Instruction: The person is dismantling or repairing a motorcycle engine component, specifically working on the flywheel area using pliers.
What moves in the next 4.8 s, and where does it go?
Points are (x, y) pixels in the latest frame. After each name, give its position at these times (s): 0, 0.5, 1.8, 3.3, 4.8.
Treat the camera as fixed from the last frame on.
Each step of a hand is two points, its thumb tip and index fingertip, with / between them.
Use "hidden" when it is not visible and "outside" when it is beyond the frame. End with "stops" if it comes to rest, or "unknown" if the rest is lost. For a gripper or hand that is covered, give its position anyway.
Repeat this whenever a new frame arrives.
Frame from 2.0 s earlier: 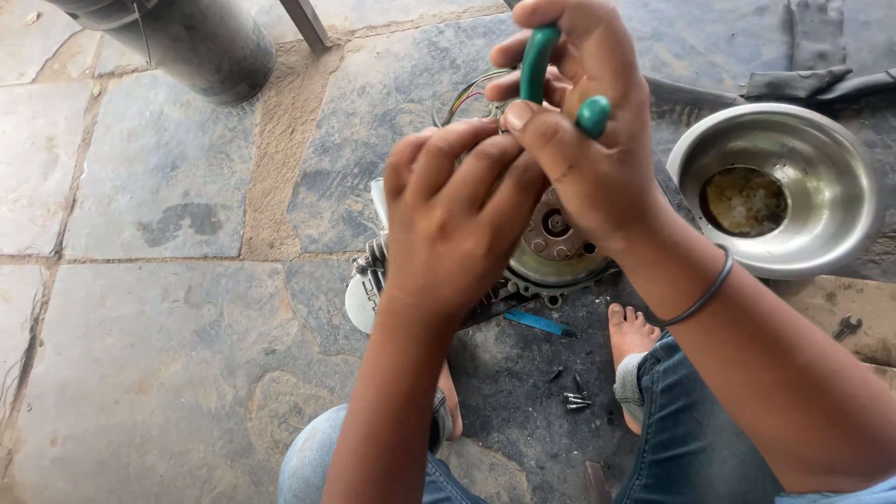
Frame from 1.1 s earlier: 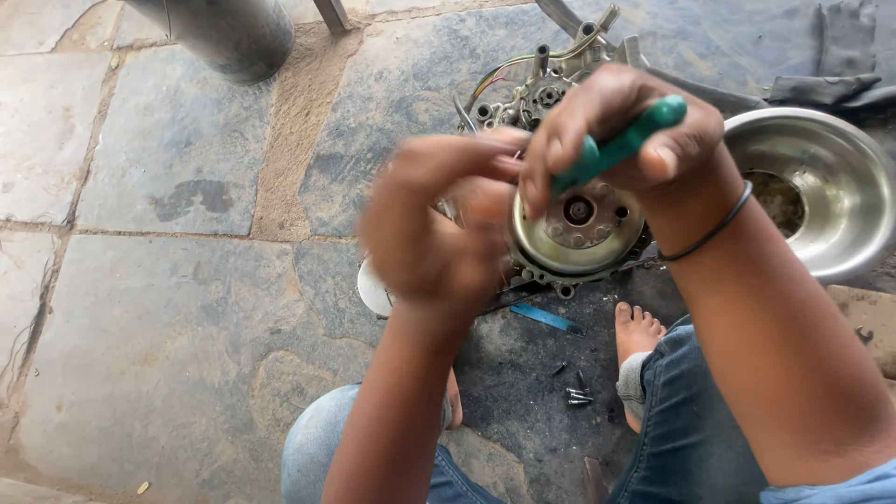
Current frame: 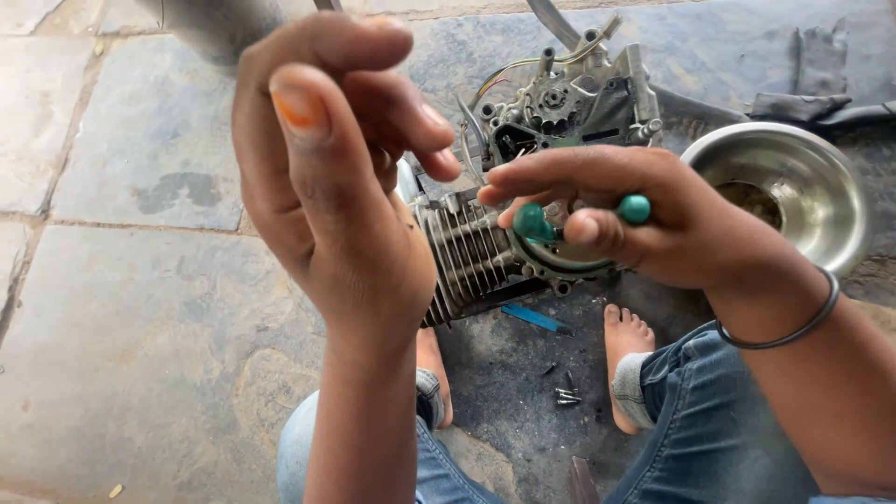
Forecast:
green-handled pliers: (546, 224) (623, 213) (674, 237) (615, 180) (668, 162)
left hand: (277, 112)/(381, 85) (627, 120)/(603, 110) (715, 173)/(654, 104) (659, 185)/(687, 132) (717, 150)/(653, 112)
right hand: (577, 248)/(504, 194) (604, 209)/(554, 153) (636, 243)/(600, 162) (594, 210)/(585, 194) (664, 196)/(642, 153)

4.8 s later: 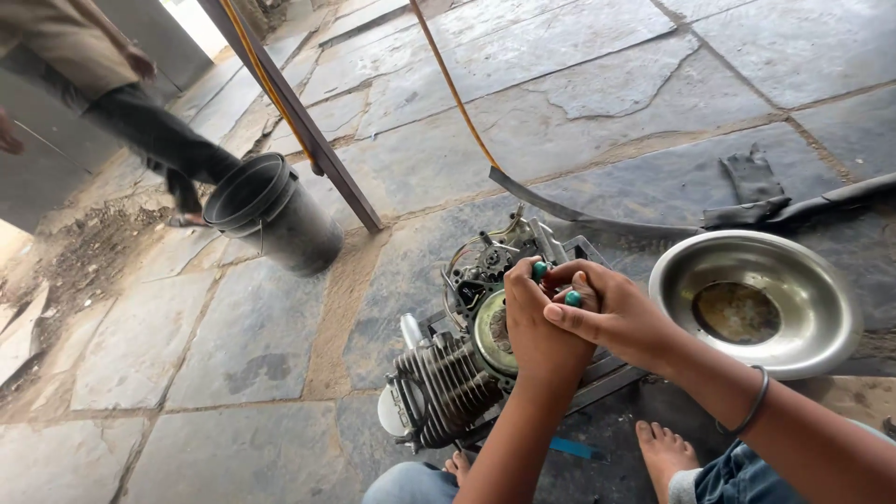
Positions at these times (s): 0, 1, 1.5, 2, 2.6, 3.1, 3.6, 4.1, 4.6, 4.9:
green-handled pliers: (554, 286) (565, 332) (577, 356) (596, 325) (597, 316) (601, 297) (574, 341) (552, 325) (550, 313) (552, 303)
left hand: (579, 273)/(532, 257) (568, 359)/(541, 305) (568, 363)/(536, 318) (445, 299)/(438, 293) (435, 320)/(428, 314) (451, 329)/(443, 321) (508, 348)/(496, 327) (528, 337)/(522, 304) (538, 326)/(525, 293) (545, 325)/(529, 295)
right hand: (551, 309)/(549, 280) (564, 344)/(557, 338) (570, 368)/(551, 341) (597, 324)/(577, 311) (595, 312)/(578, 299) (607, 269)/(587, 282) (595, 291)/(582, 295) (606, 268)/(587, 281) (577, 278)/(564, 289) (576, 268)/(562, 279)

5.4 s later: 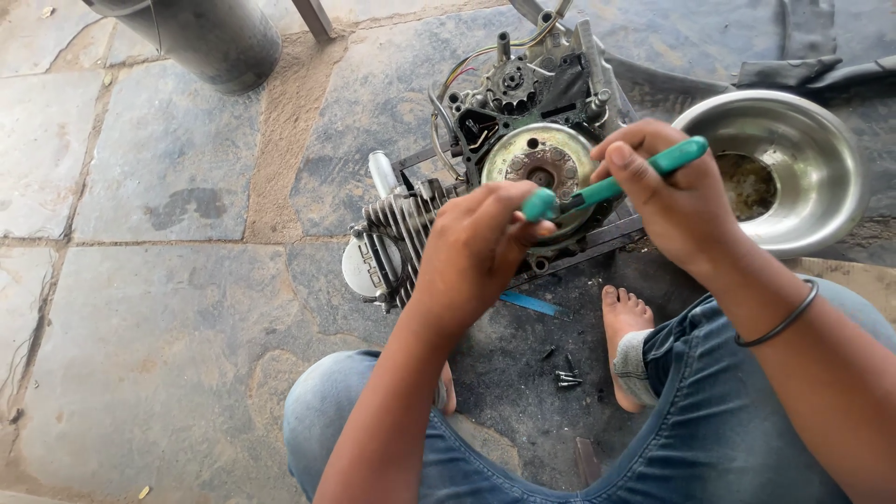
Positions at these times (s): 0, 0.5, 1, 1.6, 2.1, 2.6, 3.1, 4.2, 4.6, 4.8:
green-handled pliers: (577, 199) (590, 166) (573, 174) (581, 247) (502, 210) (594, 186) (612, 189) (563, 149) (553, 145) (551, 142)
left hand: (548, 220)/(542, 195) (567, 200)/(569, 165) (511, 215)/(511, 195) (576, 232)/(568, 190) (528, 195)/(522, 182) (566, 218)/(551, 200) (541, 219)/(537, 181) (509, 186)/(503, 176) (518, 197)/(510, 182) (516, 198)/(508, 184)
right hand: (613, 154)/(597, 161) (586, 151)/(576, 131) (585, 167)/(579, 161) (526, 211)/(496, 152) (591, 257)/(518, 158) (667, 128)/(579, 160) (698, 118)/(606, 152) (574, 108)/(531, 130) (607, 70)/(549, 119) (601, 64)/(549, 114)

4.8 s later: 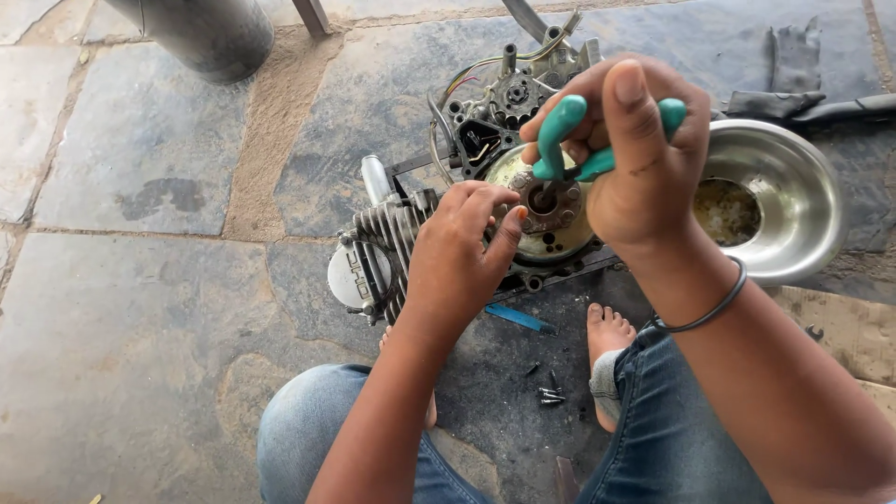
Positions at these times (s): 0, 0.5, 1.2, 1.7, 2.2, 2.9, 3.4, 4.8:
green-handled pliers: (568, 161) (551, 180) (555, 172) (545, 173) (546, 172) (523, 174) (521, 179) (580, 148)
left hand: (520, 213)/(512, 198) (526, 218)/(515, 196) (529, 198)/(520, 173) (523, 196)/(509, 170) (525, 197)/(507, 178) (496, 186)/(481, 182) (498, 187)/(482, 188) (524, 176)/(507, 151)
right hand: (632, 85)/(565, 130) (590, 147)/(533, 169) (679, 62)/(641, 144) (690, 44)/(639, 123) (692, 37)/(634, 113) (593, 73)/(565, 122) (553, 117)/(528, 123) (593, 148)/(592, 16)

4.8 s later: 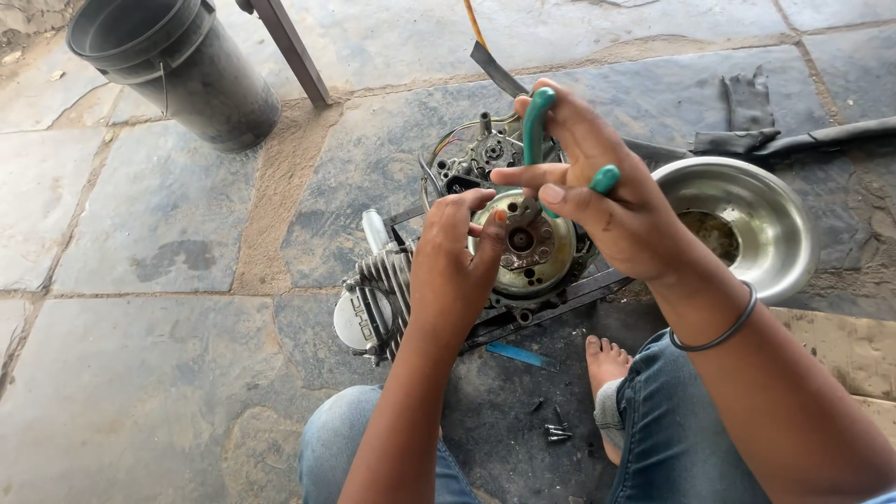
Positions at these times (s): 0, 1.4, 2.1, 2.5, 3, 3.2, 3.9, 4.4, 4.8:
green-handled pliers: (546, 189) (533, 190) (527, 199) (518, 223) (582, 192) (584, 227) (592, 349) (580, 348) (580, 335)
left hand: (503, 215)/(489, 194) (494, 222)/(478, 202) (514, 225)/(479, 181) (534, 233)/(494, 177) (517, 238)/(482, 195) (520, 238)/(487, 202) (555, 333)/(629, 331) (574, 339)/(591, 347) (569, 319)/(581, 338)
right hand: (556, 189)/(546, 86) (517, 208)/(548, 120) (524, 211)/(515, 145) (528, 198)/(492, 193) (577, 203)/(572, 157) unknown

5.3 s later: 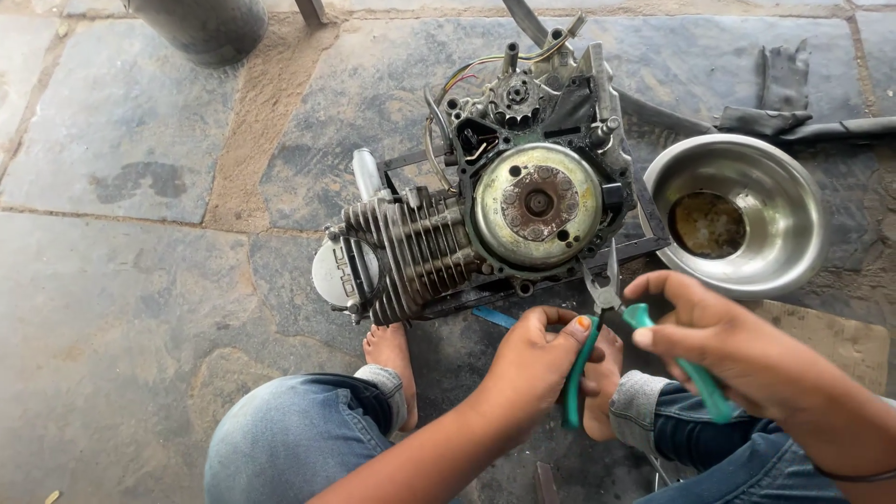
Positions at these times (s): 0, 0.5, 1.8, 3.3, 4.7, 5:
green-handled pliers: (613, 322) (619, 295) (606, 291) (531, 332) (500, 318) (521, 337)
left hand: (584, 321)/(582, 327) (613, 361)/(618, 356) (631, 360)/(629, 346) (542, 356)/(536, 366) (508, 345)/(496, 344) (517, 372)/(514, 355)
right hand: (636, 341)/(630, 301) (705, 302)/(663, 263) (647, 291)/(667, 279) (525, 366)/(537, 342) (481, 399)/(492, 375) (478, 403)/(498, 391)

